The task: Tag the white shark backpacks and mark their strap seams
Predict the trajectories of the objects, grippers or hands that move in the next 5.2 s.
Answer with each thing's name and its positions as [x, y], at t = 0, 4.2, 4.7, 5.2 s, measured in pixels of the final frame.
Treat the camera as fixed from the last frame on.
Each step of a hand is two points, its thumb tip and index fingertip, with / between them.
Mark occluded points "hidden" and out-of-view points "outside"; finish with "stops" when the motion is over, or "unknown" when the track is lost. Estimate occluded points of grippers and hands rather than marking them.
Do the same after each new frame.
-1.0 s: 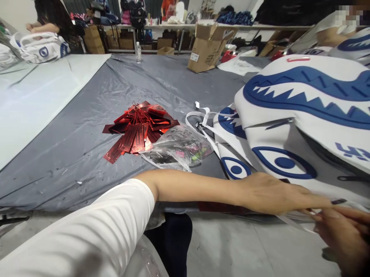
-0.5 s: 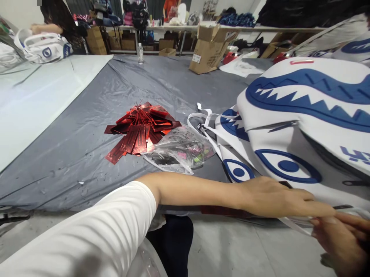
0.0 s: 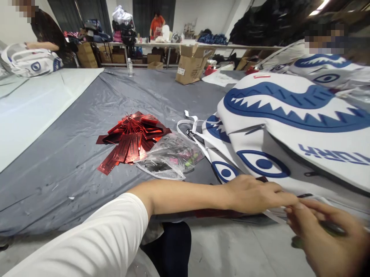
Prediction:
white shark backpack: [289, 135] outside stops
clear plastic bag of small items: [171, 157] [165, 163] [122, 156] [124, 155]
left hand: [277, 198]/[292, 201] [191, 164]/[183, 152] [153, 153]/[143, 148] [185, 194]/[174, 185]

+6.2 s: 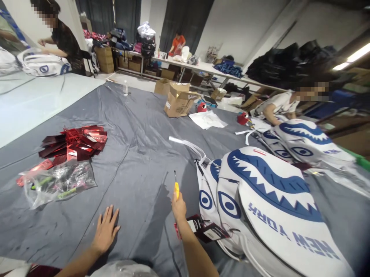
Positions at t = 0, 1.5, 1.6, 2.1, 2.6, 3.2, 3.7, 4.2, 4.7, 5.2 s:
white shark backpack: [269, 208] [269, 208] [269, 208] [269, 208] [269, 208] [266, 205] [248, 169] [148, 204] [147, 206] [156, 220]
yellow air blow gun: [176, 190] [178, 147] [170, 148] [146, 154] [177, 214] [205, 254] outside [221, 258] [178, 237] [177, 224]
left hand: [116, 225]/[118, 210] [146, 196]/[148, 184] [147, 196]/[148, 185] [148, 195]/[148, 184] [176, 197]/[175, 181] outside/[295, 260] [262, 184]/[242, 174] [60, 247]/[55, 243] [128, 207]/[126, 194] [122, 213]/[134, 230]
right hand: [174, 193]/[175, 193] [176, 149]/[177, 150] [169, 151]/[172, 151] [146, 157]/[151, 154] [174, 221]/[175, 210] unknown

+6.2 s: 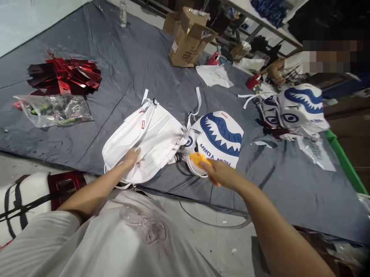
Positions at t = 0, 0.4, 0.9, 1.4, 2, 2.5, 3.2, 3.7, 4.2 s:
white shark backpack: [145, 144] [145, 139] [148, 141] [151, 140] [151, 140] [153, 139] [149, 139] [153, 134] [153, 131]
yellow air blow gun: [200, 162] [194, 155] [177, 184] [151, 190] [156, 181] [159, 189] [134, 207] [132, 209] [133, 206]
left hand: [142, 149]/[145, 149] [157, 160]/[157, 150] [113, 137]/[113, 141] [123, 137]/[129, 144] [124, 133]/[138, 144] [124, 136]/[138, 146] [122, 159]/[127, 163] [125, 181]/[131, 173] [136, 176]/[135, 170]
right hand: [198, 162]/[201, 172] [197, 154]/[201, 157] [180, 185]/[180, 186] [148, 193]/[150, 196] [153, 185]/[156, 189] [157, 190]/[156, 192] [131, 211]/[133, 212] [129, 214]/[129, 216] [130, 208]/[130, 209]

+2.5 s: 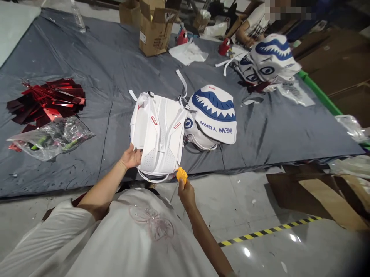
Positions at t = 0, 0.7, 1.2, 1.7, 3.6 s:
white shark backpack: [159, 135] [155, 136] [156, 131] [155, 128] [124, 146]
yellow air blow gun: [182, 176] [166, 201] [165, 203] [165, 200] [169, 190]
left hand: [133, 141]/[148, 146] [140, 163]/[144, 165] [149, 182]/[150, 172] [155, 173]/[152, 169] [147, 188]/[147, 168]
right hand: [181, 178]/[179, 181] [165, 205]/[167, 206] [165, 209]/[165, 210] [163, 203]/[163, 204] [171, 197]/[170, 198]

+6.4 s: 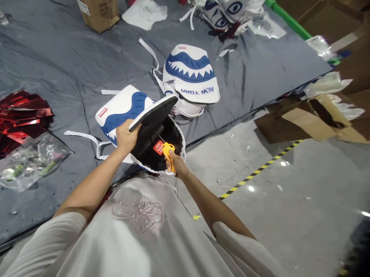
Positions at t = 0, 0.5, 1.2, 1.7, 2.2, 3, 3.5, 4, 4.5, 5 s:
white shark backpack: [139, 129] [140, 130] [146, 129] [143, 127] [145, 128] [154, 140] [332, 99] [241, 86] stops
white shark backpack: [190, 78] [190, 78] [190, 78] [190, 78] [190, 78] [190, 78] [190, 78] [196, 84] [194, 92] [161, 109]
yellow air blow gun: [168, 152] [152, 152] [159, 143] [176, 142] [198, 140] hidden hidden [262, 115] [212, 140] [190, 132]
left hand: [139, 124]/[137, 128] [141, 124]/[138, 129] [144, 116]/[142, 113] [165, 152]/[163, 148] [151, 168]/[148, 166] [139, 145]/[137, 143] [272, 112]/[258, 96] [201, 113]/[199, 97] [195, 104]/[193, 104] unknown
right hand: [173, 147]/[168, 158] [156, 152]/[158, 150] [158, 146]/[160, 144] unknown

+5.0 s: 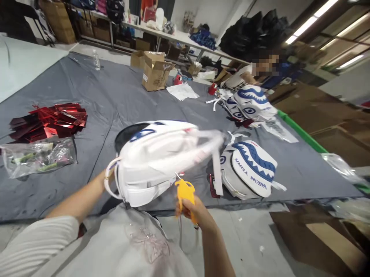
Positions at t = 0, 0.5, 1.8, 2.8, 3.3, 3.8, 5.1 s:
white shark backpack: [168, 158] [127, 159] [140, 160] [140, 159] [143, 159] [143, 158] [141, 157]
yellow air blow gun: [186, 195] [179, 184] [152, 153] [186, 182] [185, 176] [153, 202] [163, 208]
right hand: [178, 199]/[173, 200] [179, 180]/[174, 187] [151, 159]/[157, 159] [188, 177]/[191, 181] [188, 180]/[191, 180] [153, 205]/[157, 206] [163, 212]/[164, 215]

